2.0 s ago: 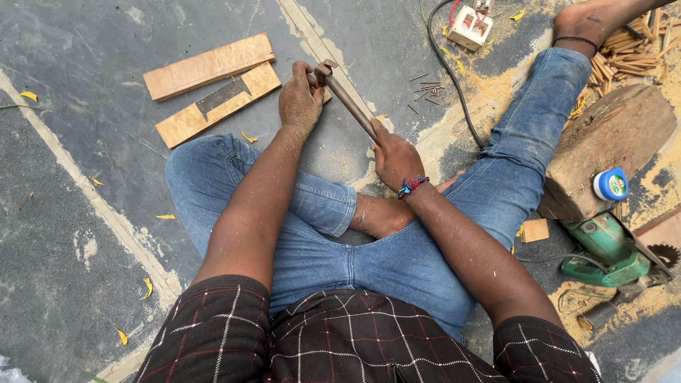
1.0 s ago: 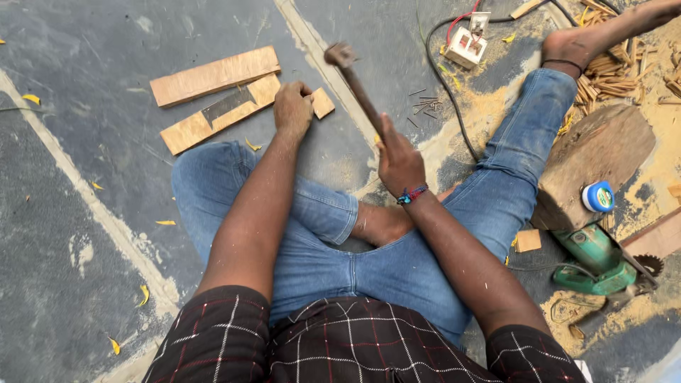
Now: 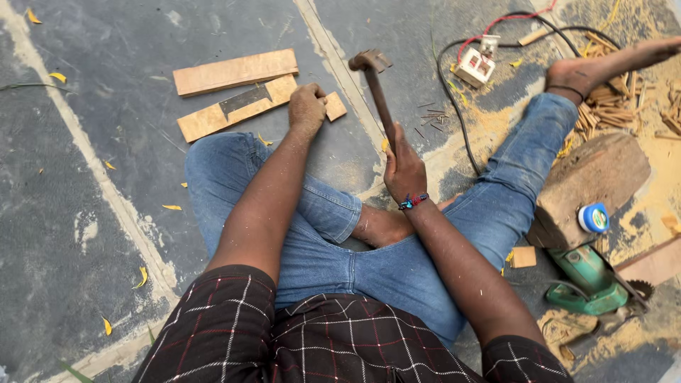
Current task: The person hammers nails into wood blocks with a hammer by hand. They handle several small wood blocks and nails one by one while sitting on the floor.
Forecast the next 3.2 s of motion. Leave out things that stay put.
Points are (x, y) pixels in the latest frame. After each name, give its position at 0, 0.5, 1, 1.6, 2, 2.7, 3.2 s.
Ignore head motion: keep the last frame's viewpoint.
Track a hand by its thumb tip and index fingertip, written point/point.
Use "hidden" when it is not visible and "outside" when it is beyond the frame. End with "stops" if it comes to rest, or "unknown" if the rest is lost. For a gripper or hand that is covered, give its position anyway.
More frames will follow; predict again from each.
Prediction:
claw hammer: (379, 101) (365, 122) (368, 120) (373, 120) (397, 111) (410, 129) (414, 128)
small square wood block: (334, 106) (337, 109) (337, 104) (334, 107) (346, 83) stops
left hand: (323, 99)/(321, 98) (325, 101)/(322, 100) (325, 99)/(322, 99) (313, 98)/(317, 91) (337, 126)/(316, 96) (297, 77)/(299, 71) unknown
right hand: (386, 151)/(394, 122) (385, 163)/(388, 134) (384, 162)/(386, 133) (386, 159)/(389, 134) (396, 150)/(404, 129) (407, 162)/(409, 145) (409, 148)/(411, 134)

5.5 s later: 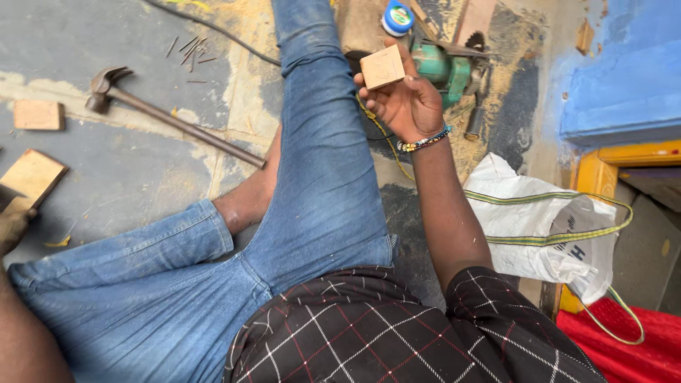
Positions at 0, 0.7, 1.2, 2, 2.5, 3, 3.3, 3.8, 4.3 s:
small square wood block: (382, 67) (218, 115) (176, 151) (144, 151) (124, 145) (137, 162) (133, 151) (121, 141) (121, 138)
notched wood plank: hidden (21, 207) outside outside stops
right hand: (409, 76)/(388, 38) (226, 93)/(213, 110) (199, 155)/(164, 131) (190, 61)/(169, 42) (206, 23)/(199, 21) unknown

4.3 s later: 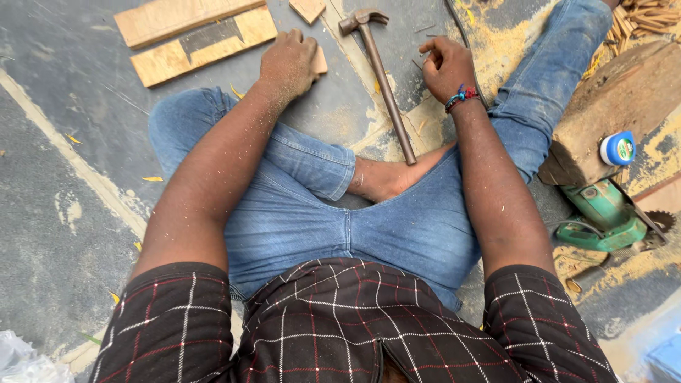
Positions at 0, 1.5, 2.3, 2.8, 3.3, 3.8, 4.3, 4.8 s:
small square wood block: (317, 61) (308, 9) (315, 9) (316, 8) (316, 6) (307, 1) (332, 61) (342, 60)
left hand: (313, 76)/(310, 48) (300, 34)/outside (305, 29)/outside (303, 29)/outside (301, 28)/outside (299, 23)/outside (324, 73)/(332, 36) (346, 81)/(334, 27)
right hand: (434, 58)/(424, 51) (422, 44)/(416, 38) (425, 47)/(418, 39) (427, 47)/(420, 39) (426, 46)/(418, 36) (426, 45)/(420, 34) (421, 52)/(416, 47) (400, 72)/(400, 71)

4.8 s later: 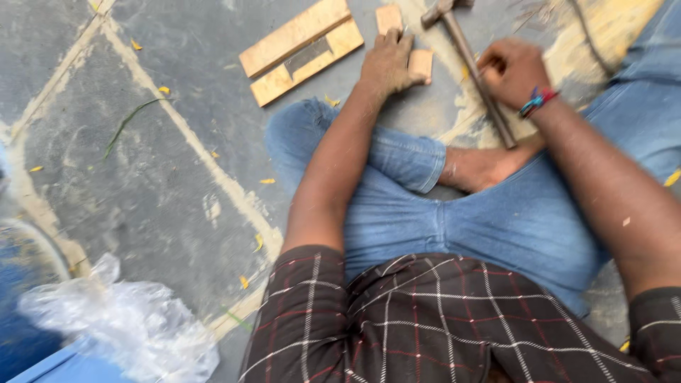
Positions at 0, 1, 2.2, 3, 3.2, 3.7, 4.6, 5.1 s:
claw hammer: (471, 66) (455, 48) (459, 36) (466, 32) (459, 29) (457, 31) (428, 41) (426, 37)
small square wood block: (420, 65) (413, 45) (412, 19) (396, 32) (392, 33) (392, 33) (391, 33) (390, 27)
left hand: (425, 85)/(410, 35) (406, 50)/(405, 49) (412, 24)/(412, 17) (392, 33)/(393, 28) (389, 32)/(390, 26) (389, 33)/(388, 29) (389, 32)/(376, 13) (380, 36)/(371, 3)
right hand: (485, 66)/(484, 65) (464, 94)/(474, 80) (476, 70)/(477, 79) (478, 65)/(476, 72) (475, 68)/(475, 73) (473, 73)/(477, 67) (469, 85)/(469, 60) (471, 85)/(469, 52)

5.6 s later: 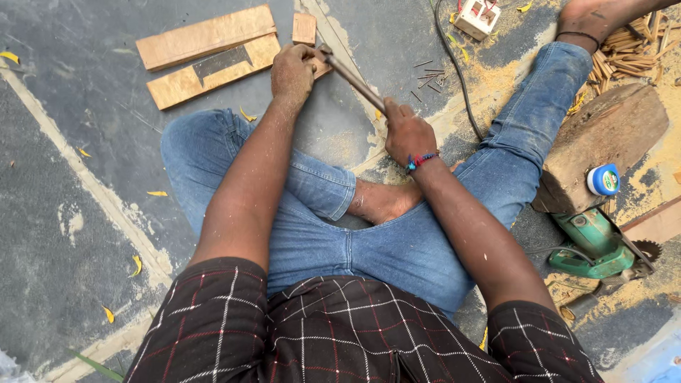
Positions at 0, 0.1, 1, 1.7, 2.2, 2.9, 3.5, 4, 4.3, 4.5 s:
claw hammer: (354, 82) (363, 76) (366, 80) (358, 75) (361, 86) (378, 76) (363, 80) (416, 53) (515, 75) (537, 80)
small square wood block: (318, 66) (317, 65) (319, 69) (319, 66) (319, 64) (327, 66) (322, 67) (312, 65) (296, 57) (296, 57)
left hand: (310, 67)/(311, 56) (307, 65)/(310, 55) (307, 62)/(310, 55) (304, 62)/(309, 56) (312, 61)/(312, 56) (312, 63)/(318, 53) (313, 60)/(316, 53) (307, 64)/(308, 60) (366, 67)/(371, 62) (416, 71)/(419, 68)
right hand: (390, 120)/(390, 93) (391, 118)/(391, 91) (394, 121)/(394, 90) (386, 121)/(388, 90) (393, 122)/(389, 96) (400, 123)/(400, 92) (392, 124)/(393, 93) (417, 93)/(429, 66) (506, 72)/(513, 60) (540, 75)/(543, 69)

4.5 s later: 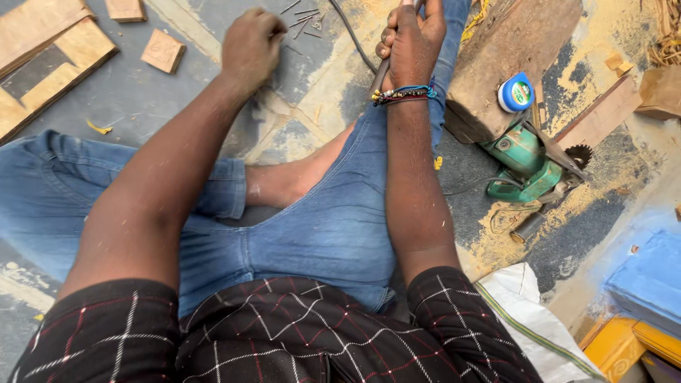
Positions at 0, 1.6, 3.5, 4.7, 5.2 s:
claw hammer: (404, 9) (408, 21) (368, 89) (238, 61) (220, 78)
small square wood block: (163, 51) (163, 51) (163, 51) (210, 43) (210, 51)
left hand: (279, 37)/(281, 33) (322, 42)/(320, 28) (313, 23)/(308, 18) (187, 65)/(186, 59) (189, 64)/(169, 45)
right hand: (404, 2)/outside (397, 14)/(400, 5) (368, 37)/(374, 45) (280, 111)/(271, 85) (271, 117)/(257, 87)

